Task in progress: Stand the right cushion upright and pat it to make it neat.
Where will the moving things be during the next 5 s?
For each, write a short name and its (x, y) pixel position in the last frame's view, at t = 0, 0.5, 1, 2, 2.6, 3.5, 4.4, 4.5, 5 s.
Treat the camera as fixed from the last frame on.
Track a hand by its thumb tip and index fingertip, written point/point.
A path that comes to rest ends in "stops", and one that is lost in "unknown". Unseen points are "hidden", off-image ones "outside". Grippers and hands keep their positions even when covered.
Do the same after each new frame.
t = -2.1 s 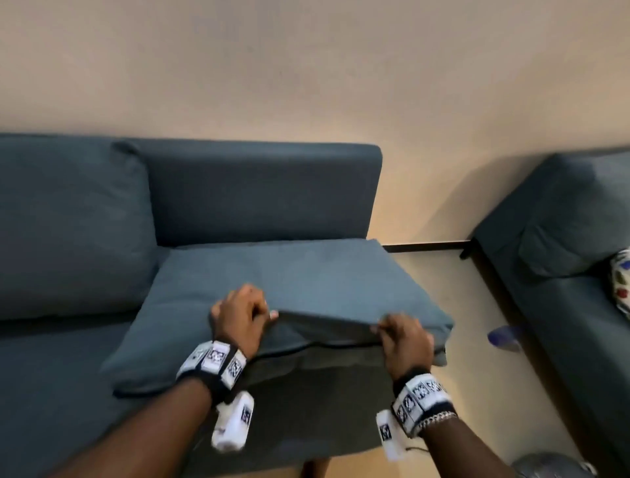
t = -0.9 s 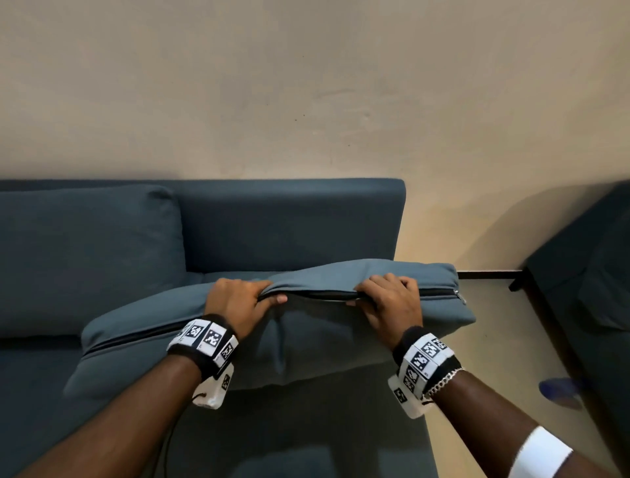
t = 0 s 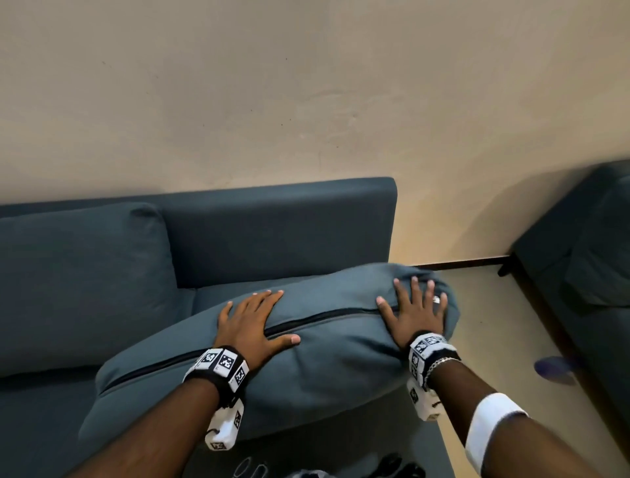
blue-grey zippered sofa cushion: (295, 350) (301, 355) (299, 343) (280, 348) (278, 342) (273, 342) (259, 340) (274, 336) (282, 341)
left hand: (298, 335)/(280, 292) (299, 339)/(285, 298) (290, 328)/(277, 289) (219, 333)/(215, 307) (182, 341)/(178, 315) (126, 361)/(120, 345) (111, 366)/(120, 361) (128, 365)/(113, 352) (155, 363)/(142, 339)
right hand: (386, 285)/(403, 270) (364, 309)/(375, 290) (337, 306)/(344, 281) (268, 301)/(276, 271) (190, 322)/(196, 283) (123, 354)/(125, 319) (105, 383)/(107, 342) (128, 388)/(132, 354) (162, 359)/(164, 310)

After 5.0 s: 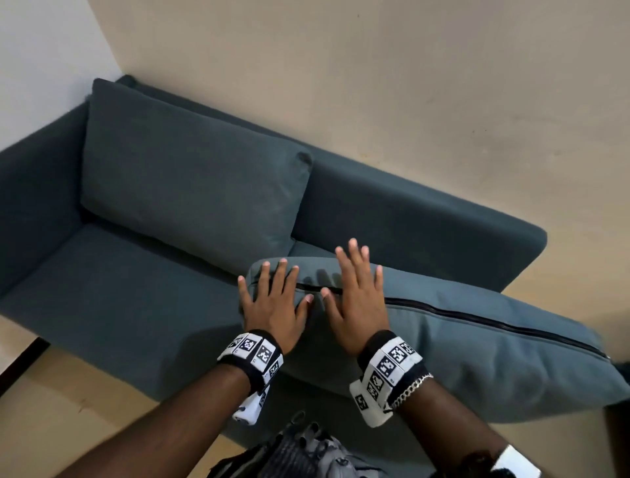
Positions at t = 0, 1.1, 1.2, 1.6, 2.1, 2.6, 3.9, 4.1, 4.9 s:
blue-grey zippered sofa cushion: (428, 337) (410, 340) (407, 346) (416, 349) (417, 345) (412, 343) (427, 345) (427, 355) (381, 343)
left hand: (306, 293)/(294, 267) (382, 317)/(370, 280) (388, 323)/(377, 285) (420, 333)/(408, 290) (430, 344)/(417, 293) (422, 347)/(412, 298) (380, 338)/(368, 338) (391, 297)/(375, 300) (350, 340)/(349, 302)
right hand: (320, 294)/(335, 255) (419, 337)/(427, 304) (418, 344)/(422, 316) (448, 343)/(458, 321) (495, 333)/(493, 321) (529, 336)/(540, 322) (549, 382)/(542, 371) (542, 340)/(542, 338) (420, 350)/(434, 329)

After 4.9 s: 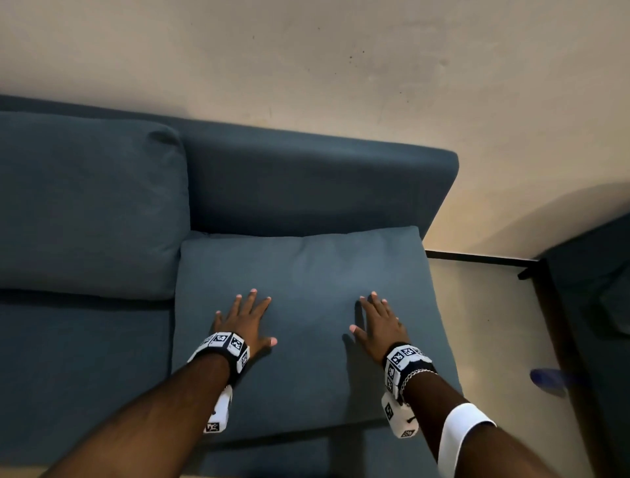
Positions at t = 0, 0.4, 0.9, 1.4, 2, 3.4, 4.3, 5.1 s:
blue-grey zippered sofa cushion: (310, 330) (311, 324) (314, 311) (315, 312) (302, 310) (312, 313) (304, 317) (293, 322)
left hand: (275, 340)/(267, 296) (322, 311)/(318, 261) (340, 324)/(326, 271) (343, 323)/(327, 271) (343, 321)/(324, 269) (388, 346)/(377, 304) (337, 312)/(332, 287) (309, 311)/(293, 278)
right hand: (352, 324)/(364, 294) (345, 299)/(361, 272) (382, 242)/(393, 231) (373, 279)/(380, 261) (352, 234)/(356, 222) (425, 315)/(445, 300) (377, 321)/(395, 298) (350, 292)/(357, 274)

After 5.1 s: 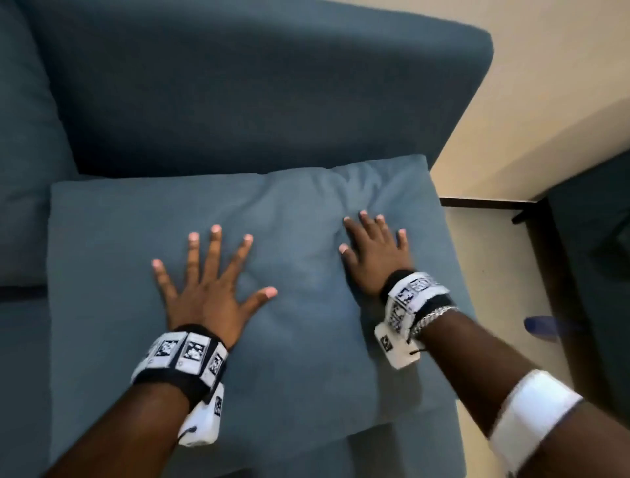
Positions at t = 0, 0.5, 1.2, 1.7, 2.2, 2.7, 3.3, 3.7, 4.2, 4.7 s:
blue-grey zippered sofa cushion: (256, 306) (257, 305) (274, 286) (279, 288) (280, 296) (270, 312) (260, 320) (260, 322) (245, 345) (243, 360)
left hand: (279, 287)/(249, 235) (251, 310)/(218, 255) (214, 302)/(169, 261) (214, 289)/(169, 255) (216, 291)/(170, 255) (212, 303)/(168, 258) (169, 341)/(154, 298) (136, 390)/(105, 347) (33, 453)/(58, 411) (15, 443)/(79, 412)
right hand: (342, 251)/(348, 224) (268, 186)/(286, 171) (232, 235)/(236, 199) (279, 259)/(289, 223) (275, 332)/(282, 286) (275, 362)/(297, 317) (328, 363)/(381, 334) (188, 395)/(222, 339) (90, 460)/(75, 409) (79, 456)/(64, 401)

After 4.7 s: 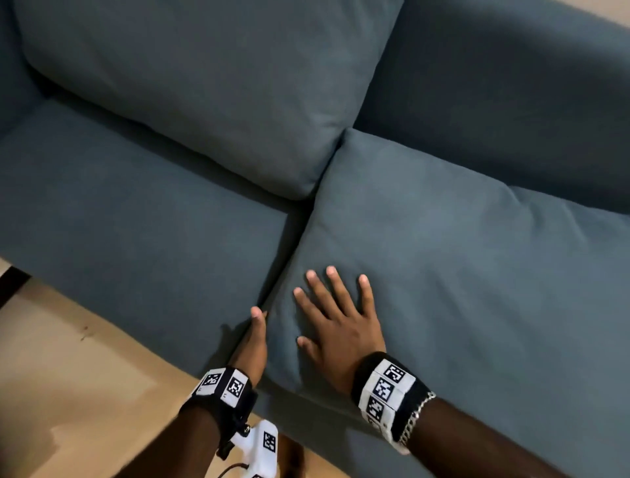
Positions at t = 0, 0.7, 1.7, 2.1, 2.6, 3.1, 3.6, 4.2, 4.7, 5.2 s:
blue-grey zippered sofa cushion: (463, 335) (442, 316) (451, 298) (463, 306) (474, 315) (468, 316) (471, 307) (467, 297) (476, 303) (483, 299)
left hand: (264, 298)/(278, 303) (320, 285)/(298, 253) (337, 276)/(310, 239) (328, 275)/(309, 241) (295, 283)/(288, 265) (271, 319)/(268, 323) (306, 295)/(285, 277) (372, 296)/(350, 251) (411, 423)/(410, 333) (377, 413)/(407, 389)
right hand: (304, 334)/(306, 287) (348, 174)/(372, 120) (393, 226)/(416, 197) (355, 270)/(372, 230) (328, 287)/(341, 246) (305, 324)/(313, 280) (360, 264)/(370, 224) (507, 187)/(549, 153) (557, 308)/(626, 285) (500, 471)/(534, 410)

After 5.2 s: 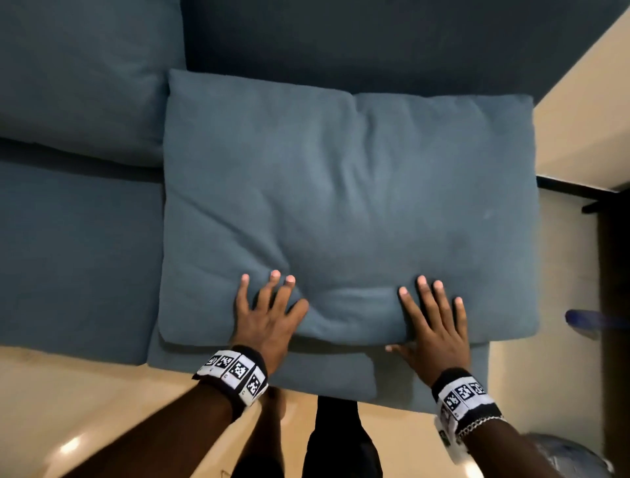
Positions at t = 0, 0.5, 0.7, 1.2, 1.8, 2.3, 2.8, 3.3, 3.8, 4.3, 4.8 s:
blue-grey zippered sofa cushion: (349, 212) (408, 194) (482, 188) (457, 216) (477, 217) (476, 206) (420, 202) (393, 186) (369, 150) (371, 126) (403, 92)
left hand: (276, 338)/(297, 310) (306, 248)/(305, 250) (327, 29)/(313, 25) (530, 226)/(460, 78) (474, 213)/(430, 70) (471, 191)/(426, 58) (461, 200)/(426, 57) (381, 228)/(387, 28) (275, 199)/outside (162, 189)/outside (73, 170)/(38, 5)
right hand: (389, 345)/(403, 291) (525, 254)/(510, 236) outside (565, 50)/(541, 50) outside outside outside/(601, 104) (572, 25)/(568, 5) outside outside (79, 15)/outside

